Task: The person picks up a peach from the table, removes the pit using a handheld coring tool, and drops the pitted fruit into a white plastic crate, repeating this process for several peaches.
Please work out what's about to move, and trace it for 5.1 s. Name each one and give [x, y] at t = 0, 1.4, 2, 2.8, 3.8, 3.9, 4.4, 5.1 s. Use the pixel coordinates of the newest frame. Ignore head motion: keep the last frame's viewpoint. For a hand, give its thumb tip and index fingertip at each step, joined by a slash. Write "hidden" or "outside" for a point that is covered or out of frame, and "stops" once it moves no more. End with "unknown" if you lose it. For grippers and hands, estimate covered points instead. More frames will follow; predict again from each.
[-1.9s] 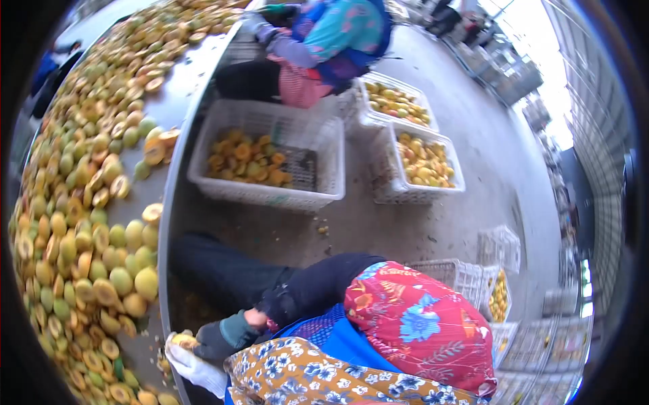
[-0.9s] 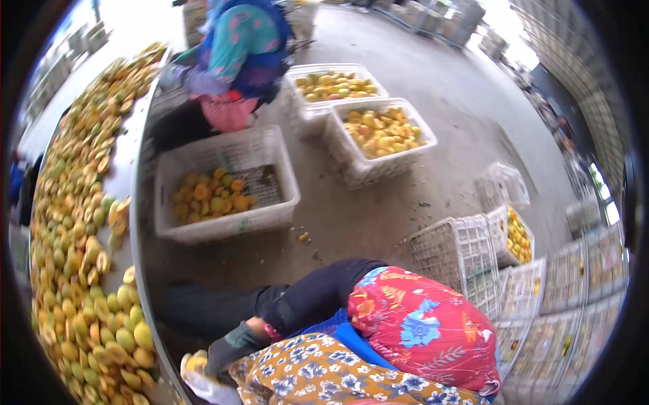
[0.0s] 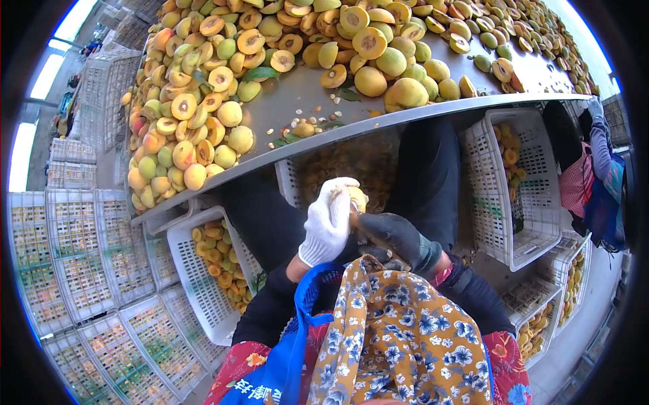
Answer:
handheld coring tool: [361, 225] [367, 227] [370, 231] [374, 232] [381, 236] [383, 233] [387, 191] [368, 176]
yellow peach half: [354, 198] [352, 203] [361, 205] [367, 208] [374, 210] [373, 205] [352, 202] hidden
left hand: [347, 199]/[355, 185] [330, 196]/[355, 189] [347, 199]/[361, 189] [354, 200]/[368, 193] [357, 197]/[377, 194] [353, 191]/[375, 191] [323, 185]/[354, 178] [255, 140]/[240, 132]
right hand: [363, 210]/[354, 227] [369, 210]/[357, 234] [374, 215]/[370, 240] [379, 225]/[370, 244] [384, 220]/[382, 244] [383, 214]/[378, 237] [368, 211]/[379, 192] [371, 194]/[366, 161]

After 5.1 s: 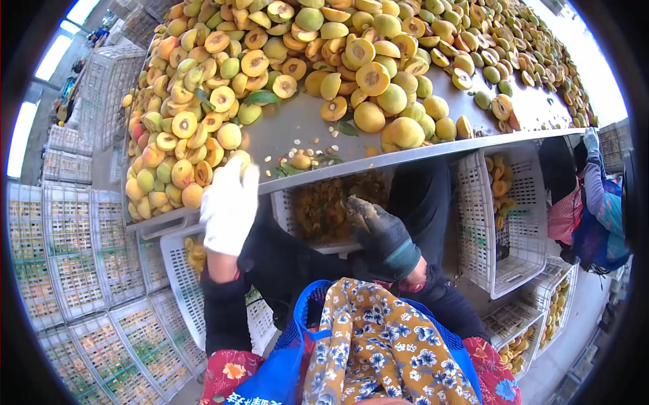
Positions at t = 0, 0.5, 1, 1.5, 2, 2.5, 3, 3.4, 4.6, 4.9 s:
handheld coring tool: [357, 212] [378, 188] [342, 202] [331, 209] [340, 227] [354, 220] [362, 193] [333, 189] [336, 208] [336, 207]
yellow peach half: [333, 108] [335, 131] [327, 194] [323, 195] [329, 202] hidden hidden hidden hidden hidden
yellow peach half: [331, 86] [331, 86] [331, 86] [331, 86] [331, 86] [331, 86] [318, 119] [319, 178] [324, 191] [324, 193]
left hand: [253, 171]/[238, 161] [345, 135]/[334, 119] [304, 173]/[334, 179] [311, 184]/[324, 183] [306, 182]/[339, 187] [214, 187]/[195, 180] [322, 118]/[314, 108] [297, 158]/[315, 155] [314, 186]/[312, 177] [318, 190]/[314, 178]
right hand: [358, 228]/[356, 198] [371, 206]/[379, 192] [343, 227]/[345, 220] [323, 226]/[330, 228] [343, 208]/[336, 235] [352, 205]/[345, 227] [358, 201]/[363, 210] [328, 206]/[344, 198] [331, 238]/[332, 223] [336, 236]/[329, 228]

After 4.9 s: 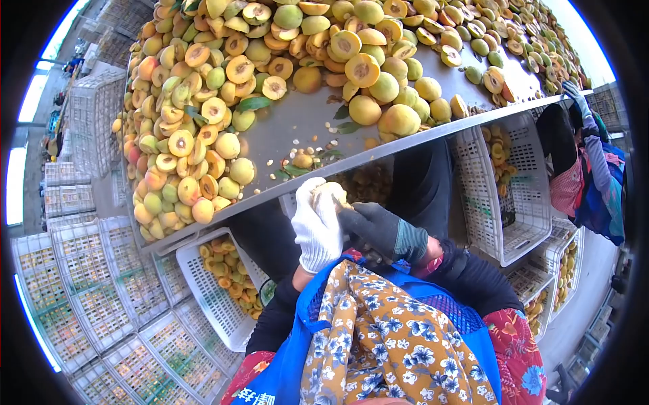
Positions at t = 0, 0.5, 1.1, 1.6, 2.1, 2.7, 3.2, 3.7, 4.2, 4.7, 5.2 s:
handheld coring tool: [344, 206] [356, 218] [366, 209] [376, 209] [395, 183] [352, 201] [351, 212] [365, 216] [369, 213] [398, 194] [357, 193]
yellow peach half: [364, 109] [364, 109] [364, 109] [364, 109] [343, 137] [341, 193] [345, 191] [356, 191] hidden hidden hidden
yellow peach half: [362, 70] [362, 70] [362, 70] [362, 70] [362, 70] [362, 70] [362, 70] [362, 70] [362, 70] [359, 88] [334, 185]
left hand: [325, 192]/[319, 180] [319, 187]/[333, 176] [306, 182]/[322, 177] [287, 156]/[267, 149] [330, 129]/[346, 122] [316, 175]/[336, 172] [327, 183]/[339, 175] [328, 175]/[354, 175] [234, 195]/[214, 187] [363, 89]/[350, 69] [311, 167]/[332, 161]
right hand: [348, 234]/[340, 226] [356, 202]/[351, 224] [369, 191]/[360, 221] [370, 190]/[366, 209] [393, 195]/[388, 201] [348, 217]/[360, 210] [355, 204]/[358, 228] [368, 200]/[371, 225] [364, 198]/[358, 219] [396, 192]/[390, 207] [354, 211]/[371, 202]

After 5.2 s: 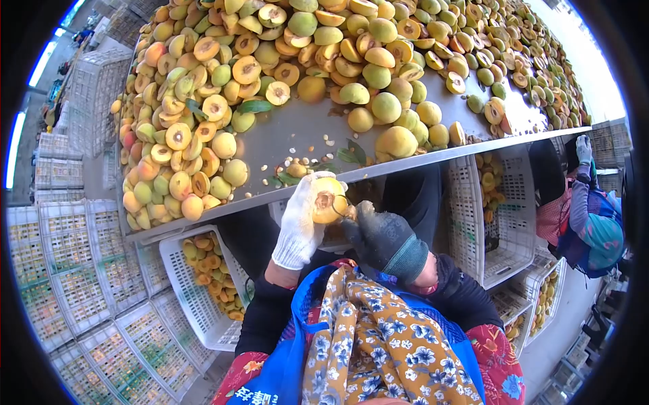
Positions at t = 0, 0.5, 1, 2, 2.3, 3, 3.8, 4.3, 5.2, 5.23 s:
handheld coring tool: [349, 211] [333, 222] [334, 222] [341, 236] [337, 237] [349, 247] hidden hidden [341, 218] [339, 218]
yellow peach half: [327, 199] [324, 213] [331, 210] [342, 225] [335, 222] [338, 218] [339, 223] [333, 233] [335, 203] [334, 204]
left hand: [307, 180]/[328, 176] [299, 196]/[323, 198] [319, 201]/[319, 194] [337, 210]/[339, 219] [319, 202]/[336, 212] [326, 205]/[333, 210] [330, 212]/[337, 215] [329, 227]/[328, 218] [316, 198]/[328, 190] [315, 198]/[328, 191]
right hand: [345, 227]/[361, 221] [329, 238]/[342, 233] [329, 231]/[333, 248] [343, 231]/[341, 257] [337, 226]/[335, 251] [338, 232]/[340, 253] [341, 232]/[348, 258] [338, 243]/[353, 269] [339, 212]/[336, 239] [338, 214]/[336, 240]

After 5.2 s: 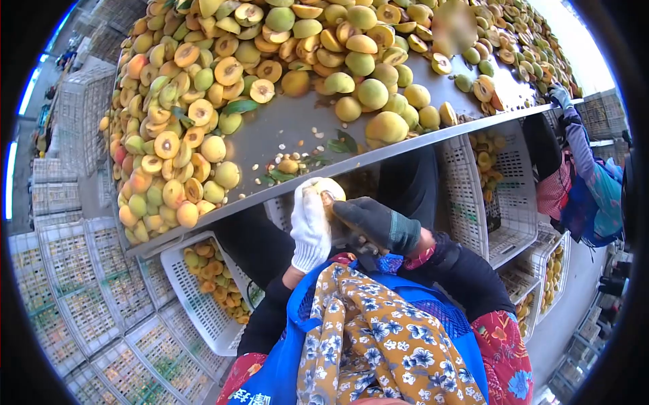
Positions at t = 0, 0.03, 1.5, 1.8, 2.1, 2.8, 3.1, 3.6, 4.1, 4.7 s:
handheld coring tool: [337, 209] [335, 209] [347, 227] [363, 207] [339, 194] [352, 199] [382, 198] [343, 197] [329, 215] [333, 228]
yellow peach half: [330, 194] [329, 195] [337, 205] [326, 201] [316, 204] hidden hidden hidden hidden hidden
yellow peach half: [348, 108] [348, 108] [348, 108] [348, 108] [348, 108] [348, 108] [347, 113] [327, 194] [321, 202] [326, 204]
left hand: [309, 191]/[321, 181] [309, 191]/[321, 182] [318, 199]/[337, 189] [296, 189]/[325, 181] [291, 197]/[310, 186] [283, 145]/[263, 134] [357, 121]/[345, 110] [302, 169]/[335, 172] [298, 187]/[320, 189] [305, 188]/[328, 189]
right hand: [334, 203]/[334, 231] [333, 204]/[334, 232] [348, 212]/[343, 235] [363, 189]/[354, 217] [326, 207]/[336, 191] [347, 212]/[355, 202] [374, 209]/[383, 203] [343, 216]/[357, 204] [325, 231]/[332, 225] [333, 213]/[331, 239]

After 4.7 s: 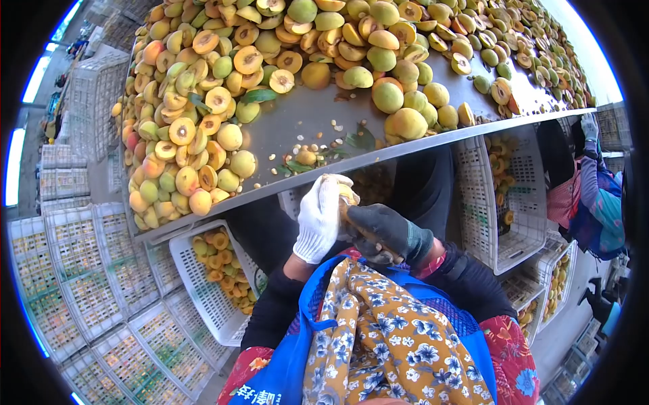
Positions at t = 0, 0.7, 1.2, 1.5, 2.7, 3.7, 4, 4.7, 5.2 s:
handheld coring tool: [352, 221] [361, 221] [366, 206] [372, 198] [351, 200] [350, 201] [365, 215] [376, 211] [366, 194]
yellow-green peach half: [358, 77] [358, 77] [358, 77] [363, 74] [328, 191] [338, 187] [344, 190] [317, 193] hidden
left hand: [326, 179]/[347, 182] [317, 174]/[345, 182] [223, 208]/[206, 201] [359, 92]/[359, 67] [305, 172]/[320, 167] [331, 178]/[337, 170] [330, 181]/[348, 173] [295, 177]/[318, 171] [247, 138]/[231, 127]
right hand: [353, 206]/[350, 232] [366, 197]/[363, 225] [364, 195]/[363, 217] [374, 196]/[374, 221] [348, 222]/[355, 200] [344, 205]/[339, 224] [362, 196]/[355, 218] [376, 194]/[374, 220] [366, 188]/[364, 209]

